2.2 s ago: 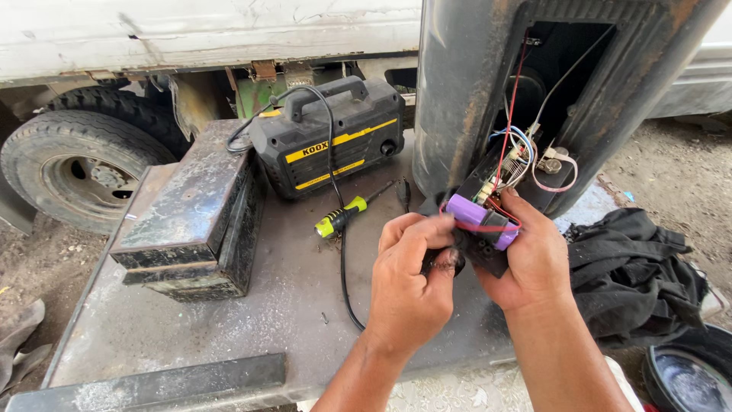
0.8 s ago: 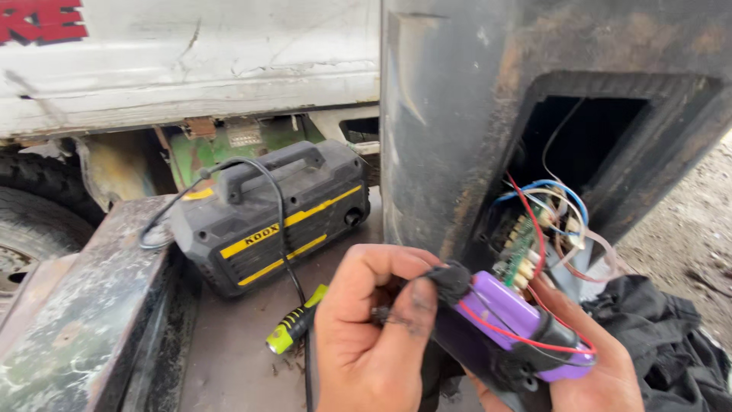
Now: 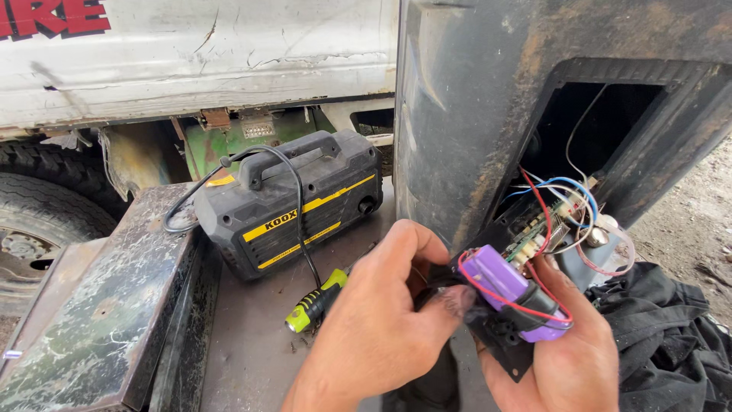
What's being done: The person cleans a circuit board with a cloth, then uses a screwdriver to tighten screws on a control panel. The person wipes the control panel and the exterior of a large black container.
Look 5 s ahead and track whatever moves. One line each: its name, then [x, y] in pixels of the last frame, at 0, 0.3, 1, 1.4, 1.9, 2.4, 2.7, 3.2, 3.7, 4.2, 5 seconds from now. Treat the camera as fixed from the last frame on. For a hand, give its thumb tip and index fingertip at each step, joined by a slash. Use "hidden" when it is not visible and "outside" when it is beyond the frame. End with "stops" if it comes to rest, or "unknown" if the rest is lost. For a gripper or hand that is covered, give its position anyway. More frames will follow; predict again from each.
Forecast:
black control panel with circuit board and purple battery: [528, 257] [527, 257] [542, 253] [538, 251] [532, 251] [533, 243] [521, 243] [523, 265] [560, 274] [582, 294] [580, 277]
black cloth: [437, 332] [437, 346] [442, 333] [446, 350] [447, 347] [448, 342] [393, 301] [412, 320] [425, 345] [412, 349] [475, 356]
left hand: [460, 301]/[438, 271] [467, 299]/[469, 262] [426, 293]/[457, 267] [455, 306]/[453, 279] [454, 296]/[462, 266] [464, 292]/[480, 252] [365, 203]/[361, 205] [452, 357]/[435, 332] [488, 387]/[469, 384] [408, 335]/[395, 321] outside/[517, 341]
right hand: [548, 272]/[520, 249] [481, 314]/[502, 260] [561, 262]/[522, 246] [554, 261]/[523, 247] [553, 262]/[511, 240] [554, 257]/[513, 239] [543, 253]/[511, 238] [551, 260]/[508, 240] [563, 290]/[511, 269] [568, 307]/[539, 281] [560, 283]/[544, 268]

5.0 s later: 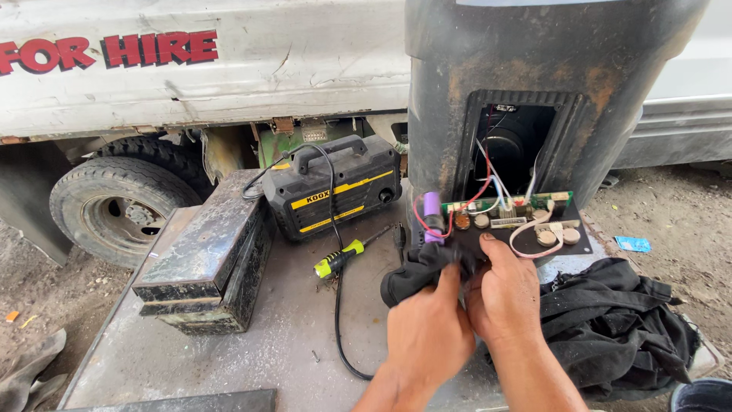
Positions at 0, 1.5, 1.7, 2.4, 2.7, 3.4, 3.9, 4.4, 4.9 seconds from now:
black control panel with circuit board and purple battery: [503, 232] [511, 226] [507, 226] [480, 224] [476, 218] stops
black cloth: [426, 272] [461, 253] [451, 263] [407, 242] [403, 236] [409, 229] [416, 258] [493, 262] [490, 261]
left hand: [456, 310]/[454, 267] [450, 302]/[474, 255] [456, 312]/[486, 256] [425, 270]/[440, 233] [424, 262]/[439, 229] [433, 243]/[439, 216] [472, 280]/[469, 242] [487, 295]/[492, 235] [490, 300]/[488, 242]
right hand: [489, 235]/[482, 226] [518, 224]/[494, 208] [518, 228]/[494, 211] [488, 234]/[466, 216] [518, 259]/[479, 241] [529, 200]/[510, 191] [525, 208]/[513, 190] [521, 208]/[512, 187] [524, 206]/[514, 181]

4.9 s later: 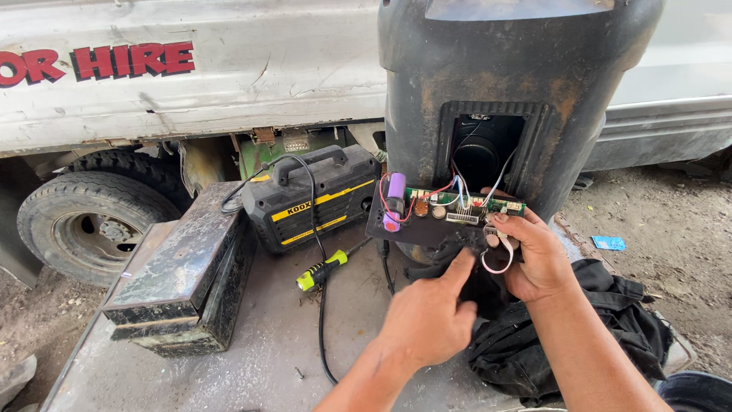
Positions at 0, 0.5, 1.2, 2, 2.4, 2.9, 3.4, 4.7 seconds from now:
black cloth: [463, 269] [441, 265] [461, 282] [475, 273] [469, 262] [412, 262] [431, 267] [381, 236]
left hand: [465, 308]/[461, 250] [447, 287]/[438, 234] [489, 319]/[469, 263] [477, 304]/[469, 244] [483, 301]/[473, 246] [409, 272]/[395, 222] [415, 274]/[417, 229] [377, 202]/[367, 178]
right hand: [494, 214]/[485, 189] [495, 220]/[490, 193] [493, 211]/[482, 196] [506, 201]/[483, 199] [504, 205]/[482, 200] [511, 210]/[492, 200] [516, 212]/[493, 202] [515, 216]/[499, 191]

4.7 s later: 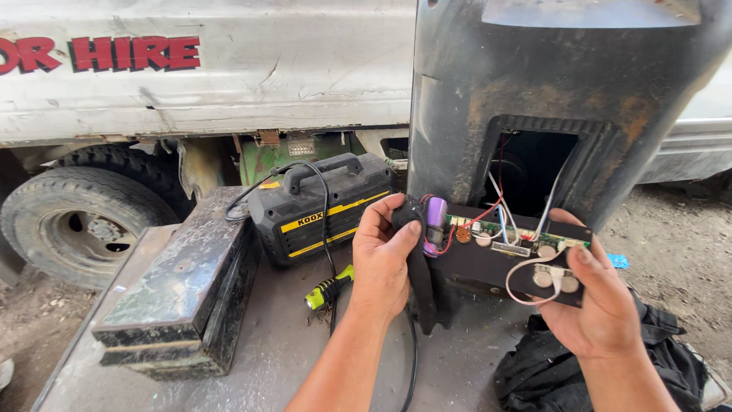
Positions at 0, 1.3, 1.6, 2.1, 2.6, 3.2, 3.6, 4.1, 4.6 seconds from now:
black control panel with circuit board and purple battery: [503, 254] [526, 235] [527, 235] [527, 235] [530, 231] [530, 228] [535, 228] [526, 233] [526, 231]
black cloth: [419, 263] [410, 254] [414, 253] [427, 275] [421, 228] [423, 246] [423, 290] [397, 260] [425, 234]
left hand: [417, 225]/[403, 197] [413, 232]/[404, 215] [439, 242]/[421, 222] [448, 243]/[426, 218] [446, 249]/[442, 235] [433, 268]/[433, 240] [432, 253]/[431, 236] [387, 222]/[391, 199] [447, 253]/[427, 192]
right hand: [578, 250]/[553, 219] [504, 246]/[491, 229] [501, 247]/[490, 231] [497, 245]/[490, 228] [498, 243]/[498, 227] [503, 237]/[494, 221] [504, 240]/[499, 222] [492, 245]/[487, 228] [493, 251]/[486, 235]

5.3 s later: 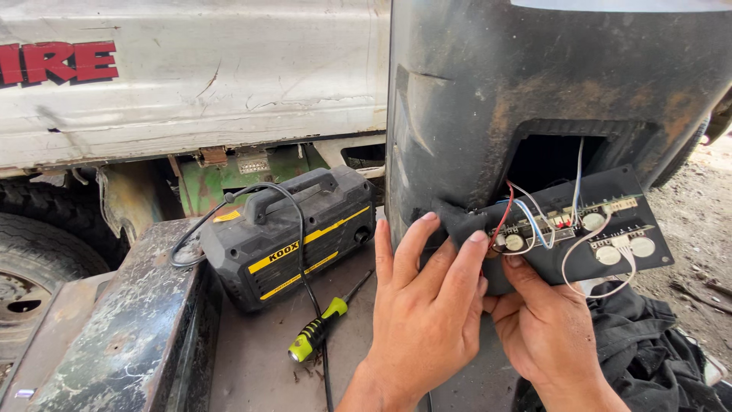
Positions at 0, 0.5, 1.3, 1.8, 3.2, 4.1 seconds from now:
black control panel with circuit board and purple battery: [555, 235] [572, 234] [564, 233] [570, 235] [551, 241] [546, 245]
black cloth: [455, 235] [446, 234] [481, 244] [527, 302] [569, 373] outside
left hand: [478, 282]/[479, 234] [469, 275]/[459, 226] [476, 283]/[483, 241] [473, 283]/[508, 211] [492, 338]/[504, 272] [453, 237]/[448, 227]
right hand: [520, 257]/[511, 237] [532, 247]/[522, 228] [525, 251]/[512, 231] [530, 249]/[522, 224] [518, 263]/[500, 244] [513, 272]/[494, 251]

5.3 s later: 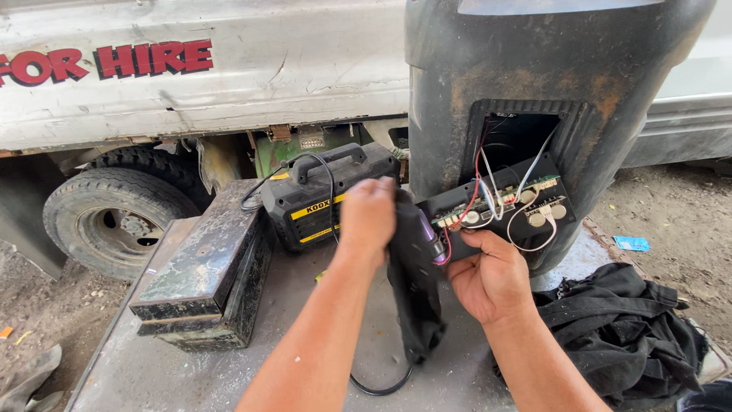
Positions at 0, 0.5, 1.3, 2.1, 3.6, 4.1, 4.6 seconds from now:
black control panel with circuit board and purple battery: [494, 209] [488, 210] [474, 180] [546, 178] [529, 199] [529, 195] [528, 186]
black cloth: [414, 275] [392, 286] [392, 286] [392, 286] [392, 286] [391, 287] [525, 164]
left hand: [387, 180]/[397, 195] [386, 228]/[379, 189] [407, 189]/[404, 184] [461, 220]/[469, 205] [401, 234]/[400, 218] [372, 245]/[367, 244] [510, 208]/[511, 182]
right hand: [469, 231]/[464, 212] [475, 220]/[472, 196] [538, 229]/[560, 211] [566, 181]/[611, 129] [591, 173]/[542, 159] [590, 174]/[542, 159] [565, 183]/[524, 171]

